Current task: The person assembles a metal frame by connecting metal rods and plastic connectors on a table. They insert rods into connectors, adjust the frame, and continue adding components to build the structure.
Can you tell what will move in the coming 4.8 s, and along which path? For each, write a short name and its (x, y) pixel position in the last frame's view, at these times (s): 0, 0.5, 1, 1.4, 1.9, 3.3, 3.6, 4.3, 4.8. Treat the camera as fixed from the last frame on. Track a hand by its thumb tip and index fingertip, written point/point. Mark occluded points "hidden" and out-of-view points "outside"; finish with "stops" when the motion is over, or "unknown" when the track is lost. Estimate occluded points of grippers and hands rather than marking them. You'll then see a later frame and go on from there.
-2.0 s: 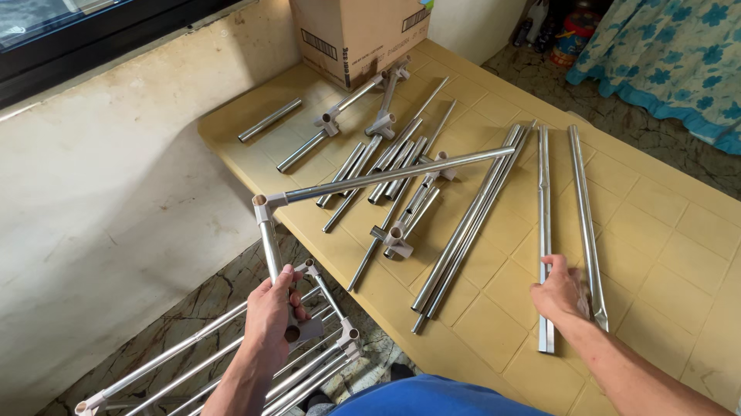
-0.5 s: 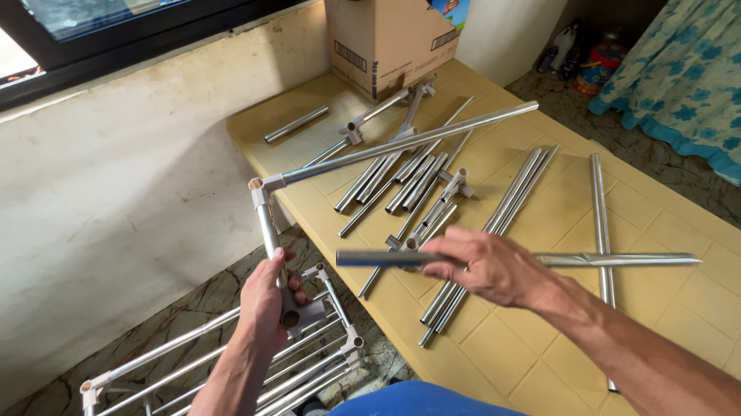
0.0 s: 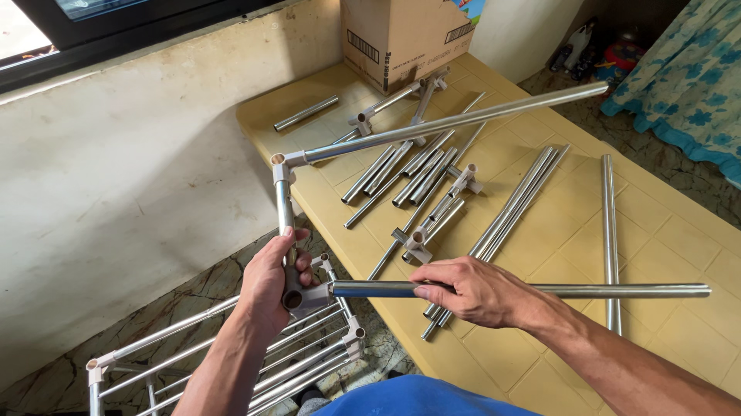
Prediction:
L-shaped metal rod frame with plastic connectors: (382, 139) (397, 140) (406, 138) (419, 139) (424, 136) (420, 123) (421, 120) (434, 123) (421, 115)
long dented metal rod: (519, 290) (526, 303) (529, 294) (545, 288) (540, 286) (539, 269) (541, 262) (549, 276) (533, 264)
left hand: (287, 230)/(306, 236) (299, 236)/(318, 242) (306, 227)/(323, 236) (312, 225)/(329, 234) (308, 228)/(326, 237) (309, 221)/(326, 226) (308, 219)/(326, 226) (314, 225)/(331, 231) (306, 213)/(324, 218)
right hand: (416, 294)/(413, 288) (414, 303)/(412, 289) (419, 301)/(416, 294) (421, 305)/(421, 296) (410, 310)/(415, 300) (388, 298)/(391, 288) (393, 305)/(396, 286) (392, 299)/(393, 299) (381, 287)/(393, 294)

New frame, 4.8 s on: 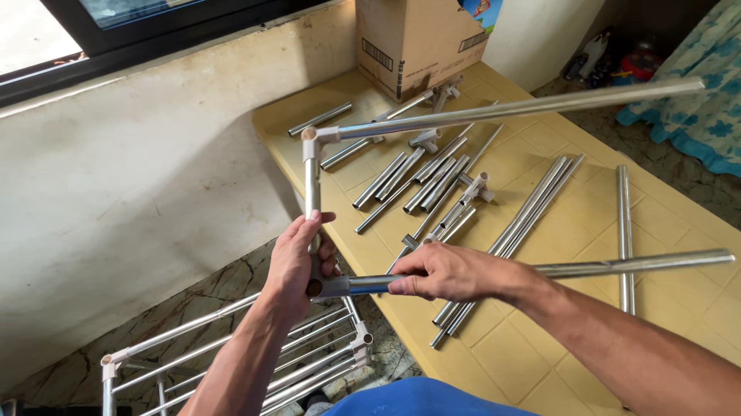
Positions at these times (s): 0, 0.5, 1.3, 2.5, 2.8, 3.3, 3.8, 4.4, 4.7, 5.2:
L-shaped metal rod frame with plastic connectors: (431, 121) (422, 102) (376, 123) (328, 166) (316, 158) (294, 140) (339, 132) (338, 134) (372, 136) (399, 144)
long dented metal rod: (540, 272) (534, 253) (512, 251) (438, 328) (441, 312) (438, 278) (471, 291) (485, 327) (477, 320) (484, 329)
left hand: (315, 215)/(332, 220) (305, 197)/(323, 202) (273, 234)/(292, 236) (222, 295)/(227, 258) (208, 292)/(215, 258) (203, 279)/(204, 248) (242, 259)/(242, 229) (239, 263)/(243, 233) (248, 266)/(256, 235) (264, 249)/(275, 222)
right hand: (387, 290)/(399, 297) (383, 273)/(400, 281) (369, 315)/(371, 285) (287, 355)/(295, 339) (286, 338)/(305, 330) (290, 323)/(300, 315) (322, 316)/(329, 304) (315, 314)/(350, 329) (313, 319)/(352, 333) (319, 310)/(333, 323)

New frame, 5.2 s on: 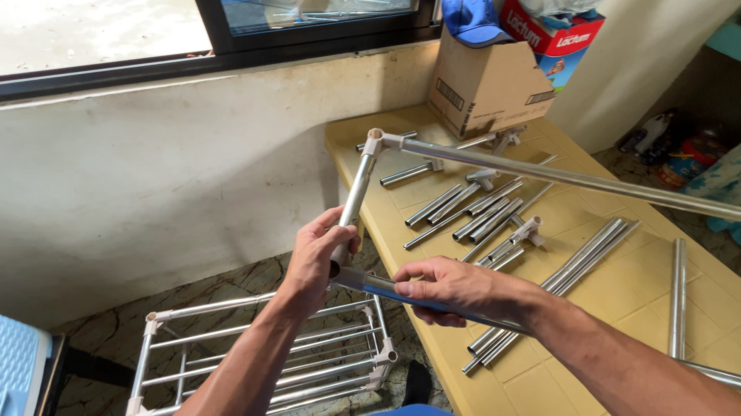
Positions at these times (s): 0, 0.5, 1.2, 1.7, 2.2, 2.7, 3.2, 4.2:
L-shaped metal rod frame with plastic connectors: (489, 162) (487, 161) (491, 154) (476, 149) (448, 145) (429, 142) (430, 148) (427, 173)
long dented metal rod: (551, 333) (554, 318) (545, 311) (531, 303) (525, 288) (510, 281) (511, 295) (514, 326)
left hand: (352, 229)/(361, 210) (354, 222)/(362, 215) (358, 207)/(368, 196) (350, 207)/(359, 192) (330, 217)/(340, 199) (320, 223)/(323, 202) (323, 231)/(326, 208) (311, 256)/(318, 233)
right hand: (400, 288)/(404, 305) (397, 277)/(404, 298) (389, 265)/(400, 285) (379, 258)/(390, 279) (365, 267)/(371, 277) (357, 278)/(372, 280) (360, 288)/(372, 289) (342, 316)/(357, 328)

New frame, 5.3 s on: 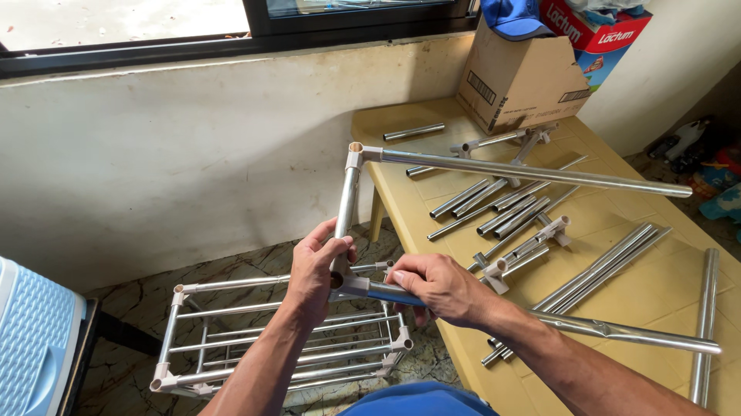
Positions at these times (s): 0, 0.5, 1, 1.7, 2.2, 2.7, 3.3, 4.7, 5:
L-shaped metal rod frame with plastic connectors: (465, 165) (489, 157) (470, 166) (423, 136) (417, 123) (460, 135) (478, 145) (483, 126) (502, 129)
long dented metal rod: (544, 320) (574, 290) (565, 283) (478, 269) (465, 250) (523, 262) (586, 251) (573, 260) (579, 278)
left hand: (349, 240)/(352, 217) (386, 227)/(384, 207) (372, 229)/(374, 218) (312, 198)/(321, 183) (313, 186)/(321, 172) (354, 194)/(358, 180) (374, 212)/(385, 209) (377, 208)/(372, 190) (384, 204)/(381, 183)
right hand: (394, 273)/(390, 288) (428, 260)/(427, 271) (416, 275)/(413, 273) (336, 250)/(342, 253) (331, 236)/(343, 234) (396, 252)/(399, 248) (434, 263)/(440, 258) (418, 259)/(427, 260) (416, 250)/(421, 273)

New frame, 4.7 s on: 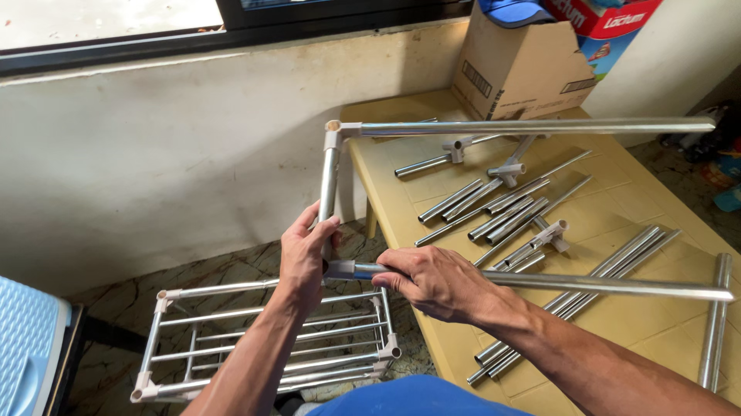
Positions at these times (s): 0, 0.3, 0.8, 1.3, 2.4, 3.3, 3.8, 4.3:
L-shaped metal rod frame with plastic connectors: (454, 128) (473, 131) (448, 141) (447, 139) (479, 153) (461, 146) (483, 142) (484, 143)
long dented metal rod: (544, 282) (551, 303) (536, 292) (534, 285) (542, 321) (533, 297) (555, 311) (539, 306)
left hand: (337, 220)/(336, 198) (344, 217)/(344, 191) (336, 227)/(334, 206) (338, 221)/(338, 202) (351, 226)/(353, 203) (350, 226)/(350, 206) (355, 225)/(357, 202) (358, 211)/(362, 192)
right hand: (375, 280)/(389, 277) (375, 269)/(383, 291) (379, 287)/(388, 293) (375, 280)/(393, 280) (377, 283)/(392, 302) (379, 286)/(397, 281) (374, 277)/(384, 301) (383, 274)/(405, 285)

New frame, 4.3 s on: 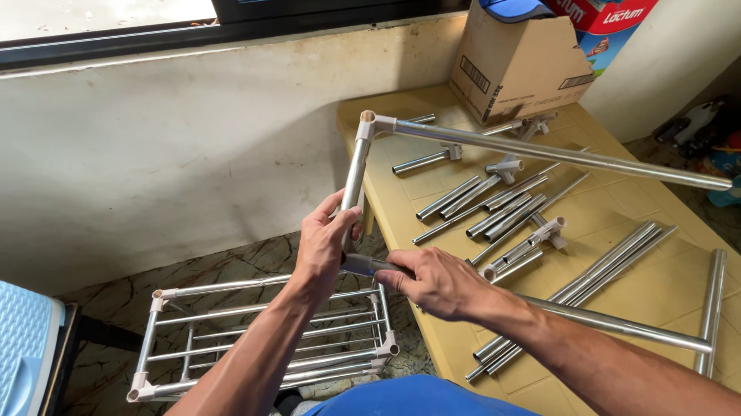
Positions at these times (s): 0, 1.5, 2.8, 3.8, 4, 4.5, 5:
L-shaped metal rod frame with plastic connectors: (484, 142) (492, 138) (457, 142) (434, 116) (455, 121) (471, 136) (498, 157)
long dented metal rod: (540, 307) (561, 319) (529, 299) (528, 240) (538, 260) (537, 296) (546, 335)
left hand: (356, 211)/(360, 192) (361, 220)/(364, 195) (348, 227)/(348, 205) (351, 203)/(348, 189) (357, 207)/(357, 190) (361, 218)/(359, 197) (363, 240)/(363, 211)
right hand: (382, 275)/(403, 285) (375, 280)/(389, 293) (370, 288)/(375, 278) (386, 251)/(396, 254) (387, 254)/(406, 264) (387, 277)/(397, 279) (382, 292)/(386, 314)

